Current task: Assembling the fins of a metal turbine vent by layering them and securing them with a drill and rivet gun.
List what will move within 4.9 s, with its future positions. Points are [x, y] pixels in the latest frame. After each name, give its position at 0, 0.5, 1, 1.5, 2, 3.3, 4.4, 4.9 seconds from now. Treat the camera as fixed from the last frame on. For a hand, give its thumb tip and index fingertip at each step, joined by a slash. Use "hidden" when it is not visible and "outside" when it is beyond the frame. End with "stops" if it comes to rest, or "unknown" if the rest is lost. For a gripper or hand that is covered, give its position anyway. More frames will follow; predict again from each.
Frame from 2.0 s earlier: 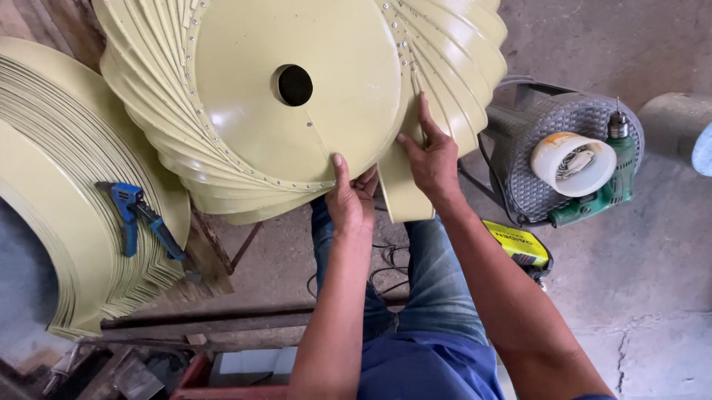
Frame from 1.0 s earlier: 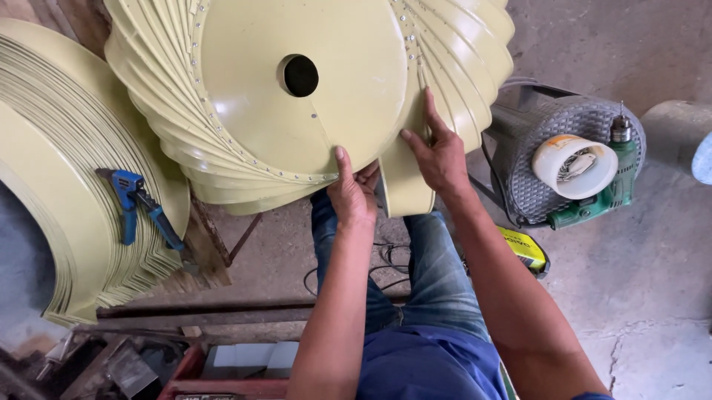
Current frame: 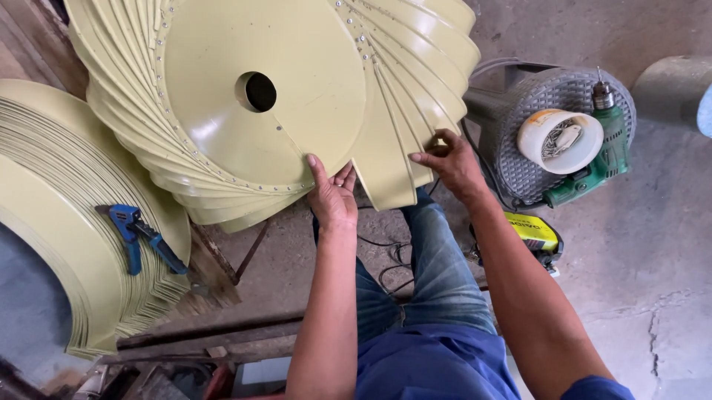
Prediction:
green electric drill: [606, 153] [606, 153] [606, 153] [606, 153] [624, 155] [404, 143] [350, 101] [348, 95]
left hand: [312, 160]/[322, 152] [312, 161]/[320, 153] [311, 162]/[324, 154] [332, 189]/[347, 197] [400, 239]/[389, 250] [364, 138]/[321, 40] [363, 129]/[324, 40] [361, 129]/[325, 41]
right hand: [412, 157]/[425, 137] [411, 159]/[427, 136] [408, 167]/[434, 140] [595, 195]/[601, 201] [596, 184]/[598, 177] [420, 188]/[458, 146] [369, 157]/[416, 111] [372, 152]/[414, 105]

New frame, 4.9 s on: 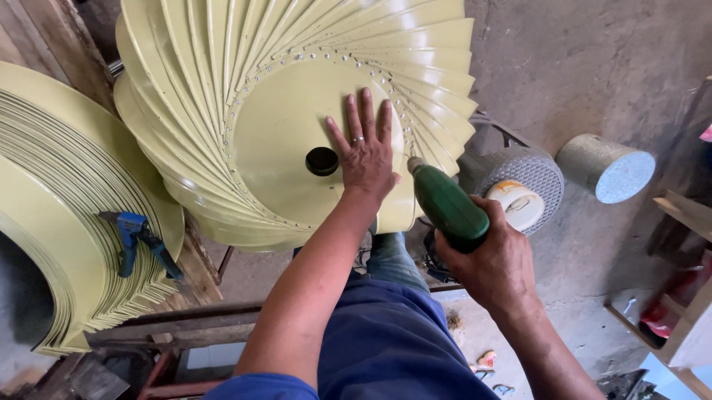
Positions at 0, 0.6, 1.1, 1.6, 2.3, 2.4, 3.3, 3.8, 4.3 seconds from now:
green electric drill: [447, 206] [441, 202] [444, 197] [441, 193] [433, 176] [429, 183] [596, 303] [588, 244] [565, 226]
left hand: [396, 177]/[385, 100] [396, 176]/[384, 101] [394, 174]/[384, 100] [392, 173]/[383, 99] [393, 174]/[382, 98] [392, 173]/[383, 99] [406, 188]/[392, 99] [406, 194]/[383, 104] [400, 193]/[377, 107]
right hand: [440, 235]/[475, 200] [432, 236]/[464, 199] [436, 233]/[468, 197] [431, 232]/[463, 196] [425, 222]/[453, 187] [422, 216]/[450, 183] [604, 321]/[599, 302] [592, 243]/[563, 227] [567, 224]/[546, 215]

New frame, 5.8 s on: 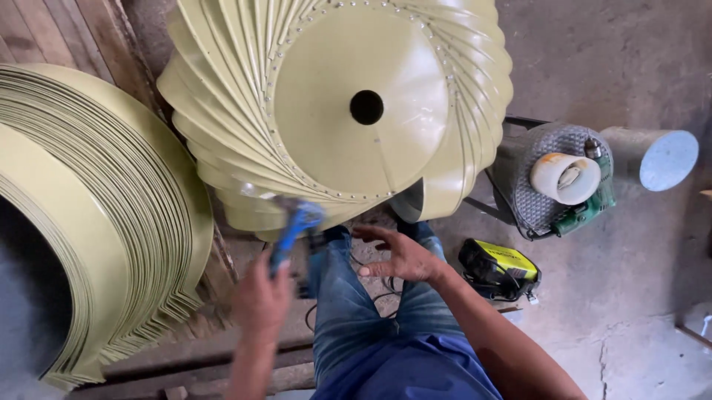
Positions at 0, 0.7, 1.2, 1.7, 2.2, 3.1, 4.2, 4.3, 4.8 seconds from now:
blue hand rivet gun: [298, 231] [465, 140] [469, 132] [479, 135] [488, 147] [480, 149] [463, 137] stops
left hand: [285, 263]/[267, 253] [452, 182]/[440, 194] [469, 171]/[473, 195] [476, 169]/[484, 196] [435, 183]/[442, 196] [420, 193]/[426, 203] [436, 160]/[467, 188] [439, 162]/[468, 189] [455, 164]/[464, 187]
right hand: [362, 274]/[356, 231] [464, 173]/[455, 163] [462, 142]/[467, 159] [459, 112]/[479, 116] [461, 116]/[489, 111] [460, 124]/[480, 132] [438, 142]/[450, 145] [445, 144]/[456, 147] [469, 148]/[486, 155]

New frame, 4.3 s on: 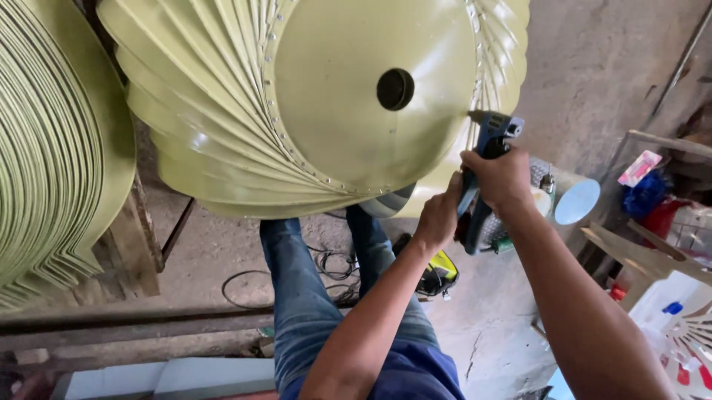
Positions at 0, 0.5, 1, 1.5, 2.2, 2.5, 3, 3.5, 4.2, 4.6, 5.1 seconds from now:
blue hand rivet gun: [487, 156] [491, 154] [480, 158] [476, 155] [474, 152] [474, 158] [513, 201] [509, 256] [537, 230] [563, 219] [569, 216]
left hand: [454, 175]/[470, 209] [473, 184]/[469, 207] [441, 176]/[449, 184] [433, 175]/[445, 177] [446, 178]/[440, 191] [434, 172]/[453, 183] [485, 228]/[479, 220] [499, 300]/[479, 261] [550, 282]/[515, 275] [567, 267]/[535, 256] [572, 271]/[538, 260]
right hand: [466, 156]/[476, 162] [490, 169]/[500, 180] [466, 169]/[461, 179] [461, 171]/[453, 178] [474, 156]/[484, 159] [467, 162]/[458, 170] [490, 216]/[487, 207] [510, 274]/[495, 245] [532, 240]/[499, 247] [563, 231]/[524, 223] [567, 219]/[529, 230]

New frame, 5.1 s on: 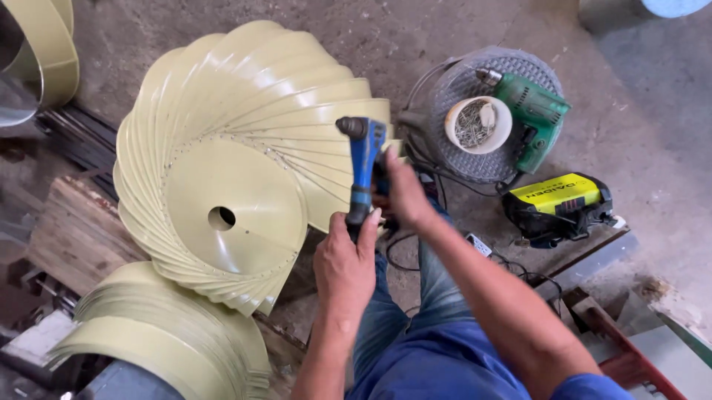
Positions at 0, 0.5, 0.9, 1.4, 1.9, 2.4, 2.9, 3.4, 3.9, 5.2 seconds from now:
blue hand rivet gun: [365, 161] [364, 152] [353, 175] [358, 191] [364, 220] [368, 301] [365, 327] [334, 316] [203, 355] [208, 331]
small metal rivet: hidden hidden hidden hidden [429, 173] [395, 304] hidden hidden hidden hidden
left hand: [376, 213]/[355, 225] [375, 198]/[357, 207] [362, 215]/[349, 225] [363, 226]/[349, 231] [369, 258]/[343, 255] [366, 340]/[339, 342] [364, 367]/[337, 367] outside/[319, 391] [216, 375]/[214, 373] [209, 348]/[186, 371]
right hand: [396, 149]/[374, 189] [390, 147]/[360, 158] [461, 132]/[462, 132] [442, 121]/[443, 118] [450, 170]/[443, 163] [410, 309]/[404, 295] [396, 337]/[389, 326] [357, 336]/[345, 303] [325, 321]/[322, 298] [428, 282]/[437, 278]

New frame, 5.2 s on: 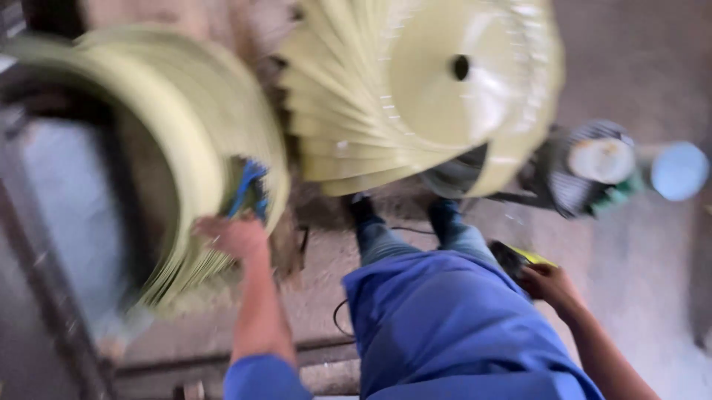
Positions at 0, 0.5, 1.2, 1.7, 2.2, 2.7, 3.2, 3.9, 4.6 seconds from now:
curved pale yellow metal fin: hidden [199, 131] [314, 131] [641, 157] [551, 187] [582, 168] [538, 167] [519, 167] [503, 154]
left hand: [245, 209]/[198, 218] [238, 203]/[200, 210] [312, 239]/[309, 237] [486, 253]/[479, 251] [469, 161]/[457, 165] [451, 135]/[448, 141] [453, 130]/[454, 138] [450, 134]/[446, 143] [448, 136]/[445, 140]
right hand: [525, 268]/[522, 271] [517, 271]/[516, 270] [530, 220]/[523, 213] [685, 121]/[648, 121] [566, 178]/[542, 184] [590, 168]/[577, 168] [544, 176]/[530, 176] [517, 173]/[538, 150] [497, 152]/[517, 122]

